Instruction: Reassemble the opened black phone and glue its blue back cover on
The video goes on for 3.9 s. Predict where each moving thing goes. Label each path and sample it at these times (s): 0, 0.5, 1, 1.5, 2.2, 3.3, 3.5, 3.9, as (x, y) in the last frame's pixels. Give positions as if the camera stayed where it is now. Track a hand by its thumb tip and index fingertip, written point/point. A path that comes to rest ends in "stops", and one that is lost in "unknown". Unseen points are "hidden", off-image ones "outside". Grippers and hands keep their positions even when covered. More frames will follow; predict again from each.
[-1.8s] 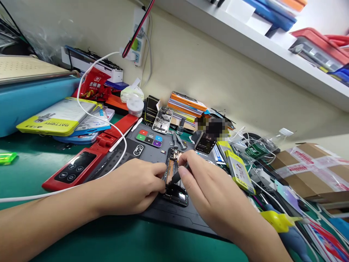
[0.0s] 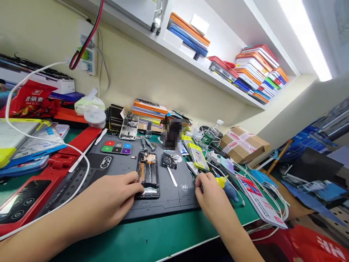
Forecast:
opened black phone: (148, 175) (148, 174) (148, 174) (149, 173) (142, 175) (143, 185) stops
left hand: (130, 193)/(144, 195) (130, 187)/(142, 190) (138, 183)/(143, 173) (140, 188)/(141, 178) (136, 158)/(138, 156) (143, 173)/(145, 162) (143, 178)/(144, 164) (144, 177)/(146, 165)
right hand: (201, 186)/(196, 188) (192, 181)/(187, 183) (169, 175)/(172, 166) (161, 167)/(164, 163) (149, 173)/(150, 161) (146, 170)/(140, 162) (146, 171)/(141, 168) (145, 170)/(142, 168)

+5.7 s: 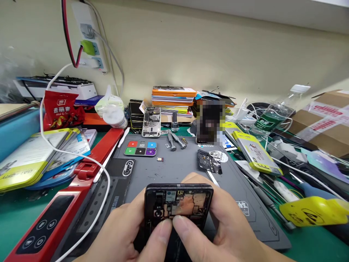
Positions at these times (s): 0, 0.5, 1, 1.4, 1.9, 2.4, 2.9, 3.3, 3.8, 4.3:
opened black phone: (176, 231) (174, 229) (173, 228) (174, 226) (178, 222) (178, 222) (173, 214) (174, 217) (174, 221) (173, 220)
left hand: (168, 218)/(181, 192) (174, 217)/(179, 189) (168, 211)/(178, 195) (177, 205)/(179, 185) (177, 195)/(179, 175) (178, 195)/(181, 173) (174, 183)/(171, 168) (174, 185)/(168, 166) (177, 190)/(173, 170) (175, 189)/(169, 168)
right hand: (180, 211)/(176, 211) (176, 207)/(172, 205) (176, 210)/(172, 209) (173, 201)/(169, 195) (174, 195)/(166, 180) (175, 189)/(166, 179) (186, 184)/(170, 176) (177, 184)/(166, 171) (181, 200)/(170, 179) (185, 196)/(167, 174)

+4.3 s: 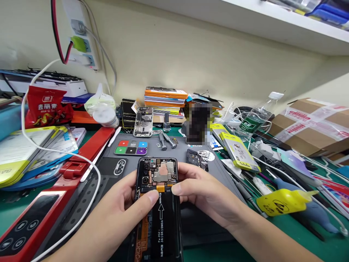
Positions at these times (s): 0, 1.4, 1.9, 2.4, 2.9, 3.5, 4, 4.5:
opened black phone: (159, 213) (153, 202) (158, 203) (160, 206) (163, 212) (162, 213) (162, 211) (164, 210)
black motherboard cover plate: (197, 159) (199, 153) (183, 158) (195, 162) (166, 178) (161, 180) stops
left hand: (162, 184)/(158, 166) (154, 169)/(157, 158) (157, 177)/(163, 158) (161, 185)/(168, 161) (167, 198)/(169, 164) (165, 190)/(169, 161) (147, 180)/(164, 163) (148, 172)/(161, 165)
right hand: (170, 189)/(155, 170) (205, 145)/(204, 149) (195, 155)/(192, 148) (199, 164)/(191, 157) (192, 174)/(171, 174) (190, 178)/(165, 181) (190, 180)/(168, 181) (188, 180)/(166, 184)

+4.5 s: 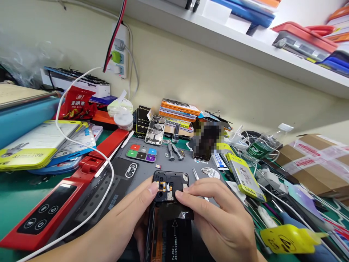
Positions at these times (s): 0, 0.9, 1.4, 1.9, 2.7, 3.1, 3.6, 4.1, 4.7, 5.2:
opened black phone: (171, 222) (167, 217) (170, 218) (174, 218) (172, 226) (173, 230) (157, 227) (153, 229) (151, 230) (150, 231)
black motherboard cover plate: (172, 191) (167, 186) (169, 188) (173, 192) (173, 198) (176, 203) (166, 199) (164, 200) stops
left hand: (162, 181)/(170, 176) (159, 177)/(167, 183) (162, 181)/(165, 184) unknown
right hand: (197, 196)/(179, 196) (180, 184)/(178, 194) (185, 188)/(189, 201) (191, 183)/(187, 195) (186, 184)/(183, 198) (186, 187)/(183, 208) (182, 192)/(169, 202) (179, 210)/(166, 205) (178, 208)/(164, 205) (180, 207)/(163, 208)

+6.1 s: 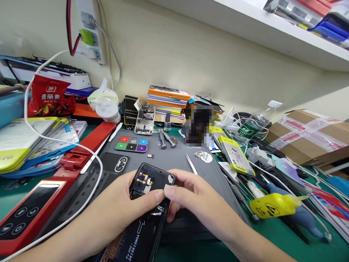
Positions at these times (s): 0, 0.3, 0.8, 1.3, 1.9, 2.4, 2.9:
opened black phone: (140, 215) (142, 215) (157, 206) (147, 210) (149, 216) (162, 184) (147, 180)
black motherboard cover plate: (152, 186) (153, 185) (164, 176) (156, 180) (159, 188) (164, 167) (139, 147)
left hand: (168, 193)/(163, 188) (167, 187)/(167, 182) (150, 170)/(160, 174) (158, 176)/(167, 177) (167, 192)/(176, 185) (151, 162)/(161, 177) (126, 144)/(142, 147)
right hand: (161, 189)/(156, 191) (158, 205)/(158, 189) (170, 180)/(166, 178) (166, 185)/(160, 185) (164, 172)/(169, 190) unknown

